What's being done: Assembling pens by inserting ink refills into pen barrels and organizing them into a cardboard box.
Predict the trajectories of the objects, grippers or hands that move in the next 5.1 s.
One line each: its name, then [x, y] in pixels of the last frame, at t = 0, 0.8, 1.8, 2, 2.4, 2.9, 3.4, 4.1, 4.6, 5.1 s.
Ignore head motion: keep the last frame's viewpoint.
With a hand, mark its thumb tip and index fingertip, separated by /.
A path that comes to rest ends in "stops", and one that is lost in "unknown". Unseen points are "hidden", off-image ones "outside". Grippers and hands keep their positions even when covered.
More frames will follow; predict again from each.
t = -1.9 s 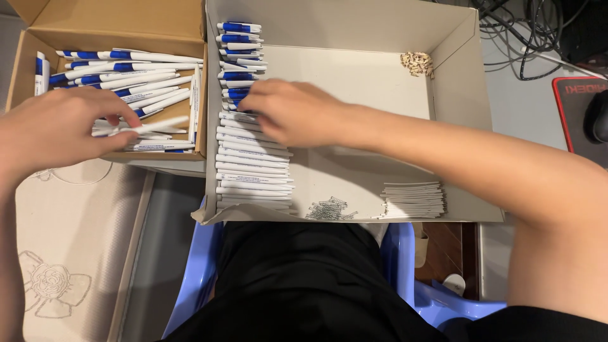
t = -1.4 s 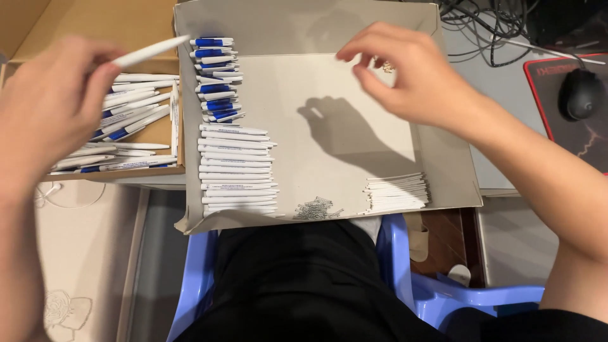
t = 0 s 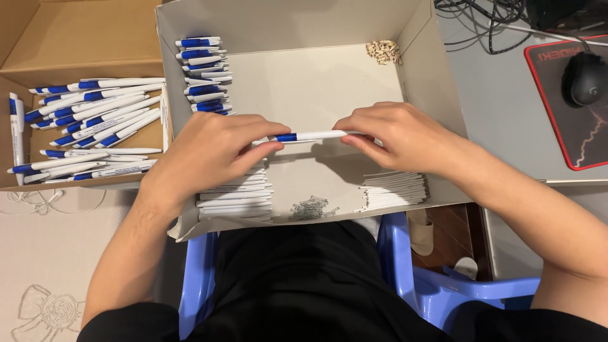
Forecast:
white pen barrel: [333, 134] [338, 141] [331, 150] [332, 150] [330, 146] [328, 145] [330, 158] stops
blue and white pen top with clip: [285, 138] [285, 141] [289, 155] [290, 155] [290, 151] [285, 151] [282, 164] stops
left hand: [277, 143]/[287, 135] [273, 148]/[282, 142] [283, 162]/[284, 155] [282, 162]/[276, 159] [290, 164]/[280, 152] [286, 160]/[277, 151] [276, 172]/[275, 161] [272, 166]/[276, 158] stops
right hand: [345, 135]/[336, 135] [343, 146]/[331, 134] [345, 151]/[354, 156] [346, 151]/[353, 158] [344, 147]/[352, 159] [340, 144]/[343, 152] [338, 158]/[349, 166] [340, 155]/[346, 160] [341, 156]/[346, 160] [344, 159]/[348, 159]

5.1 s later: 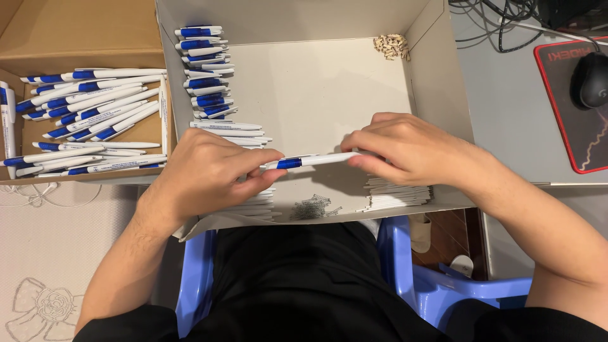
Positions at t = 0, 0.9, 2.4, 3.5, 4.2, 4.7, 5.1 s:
left hand: [275, 165]/[278, 161] [274, 166]/[278, 160] [273, 166]/[279, 161] [273, 166]/[277, 162] [271, 161]/[282, 152] [266, 157]/[277, 143] [265, 157]/[275, 142]
right hand: [350, 159]/[354, 159] [351, 161]/[355, 159] [351, 163]/[355, 157] [351, 157]/[352, 157] [352, 154]/[357, 153] [346, 163]/[347, 156] [343, 165]/[343, 151]

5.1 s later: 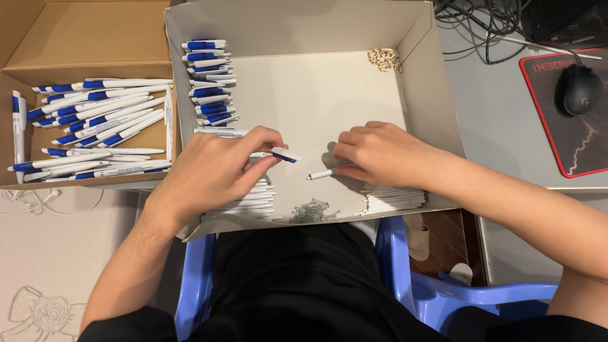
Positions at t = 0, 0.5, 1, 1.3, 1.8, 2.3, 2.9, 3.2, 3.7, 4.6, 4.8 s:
white pen barrel: [329, 173] hidden hidden hidden hidden [339, 172] [339, 172] [339, 172] [324, 176] [331, 130] [348, 127]
blue and white pen top with clip: [284, 156] [305, 142] [318, 148] [320, 150] [315, 149] [223, 70] hidden hidden hidden hidden hidden
left hand: [266, 161]/[275, 147] [285, 138]/[299, 124] [285, 136]/[317, 131] [313, 146]/[312, 136] [299, 142]/[301, 139] [201, 73]/[198, 65] [175, 58]/[177, 66] [170, 69]/[173, 71] [228, 99]/[232, 93] [288, 142]/[286, 147] [270, 146]/[274, 146]
right hand: [340, 170]/[340, 157] [336, 159]/[304, 141] [328, 161]/[312, 163] [328, 163]/[314, 157] [327, 162]/[317, 167] [352, 111]/[358, 117] [419, 57]/[406, 68] [417, 61]/[403, 71] [334, 179]/[329, 163] [340, 134]/[331, 123] [359, 130]/[349, 119]

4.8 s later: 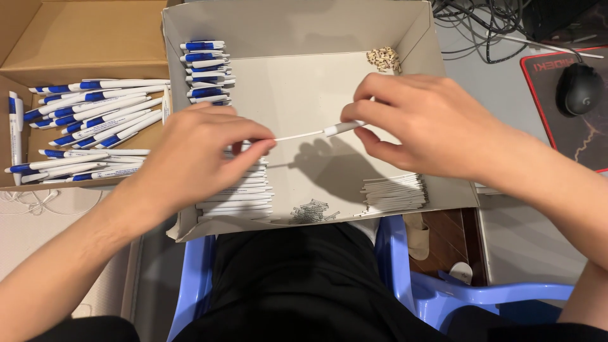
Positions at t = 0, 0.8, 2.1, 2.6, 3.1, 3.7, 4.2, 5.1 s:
thin white ink refill: [302, 136] [254, 115] [233, 111] [274, 124] [275, 125] [285, 138] [299, 157] hidden
small metal spring: hidden [295, 102] [273, 96] [310, 117] [322, 172] hidden hidden hidden
left hand: [271, 145]/[274, 145] [205, 136]/[207, 137] [182, 131]/[185, 135] [228, 132]/[227, 138] [228, 129]/[226, 138] [240, 144]/[237, 150] [283, 155]/[278, 164] [95, 131]/[91, 118]
right hand: [361, 129]/[350, 117] [347, 137]/[328, 126] [231, 128]/[221, 130] [319, 115]/[318, 123] [334, 167]/[328, 170] [325, 191]/[325, 199] [318, 162]/[315, 156] [408, 166]/[403, 175]

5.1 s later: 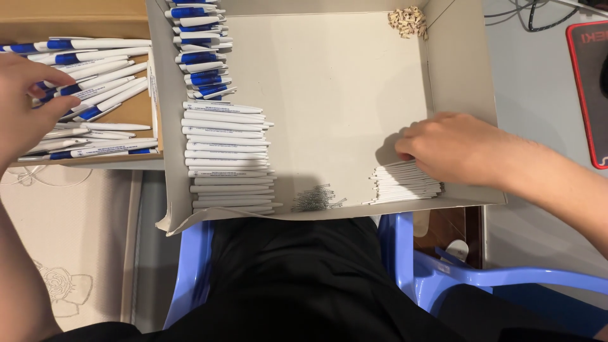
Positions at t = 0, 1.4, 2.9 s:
white pen with blue top: hidden [328, 103] [333, 117]
left hand: [77, 98]/[71, 83] [306, 117]/[314, 93] [305, 125]/[291, 115]
right hand: [426, 149]/[419, 159] [368, 98]/[350, 106] [349, 124]/[343, 123]

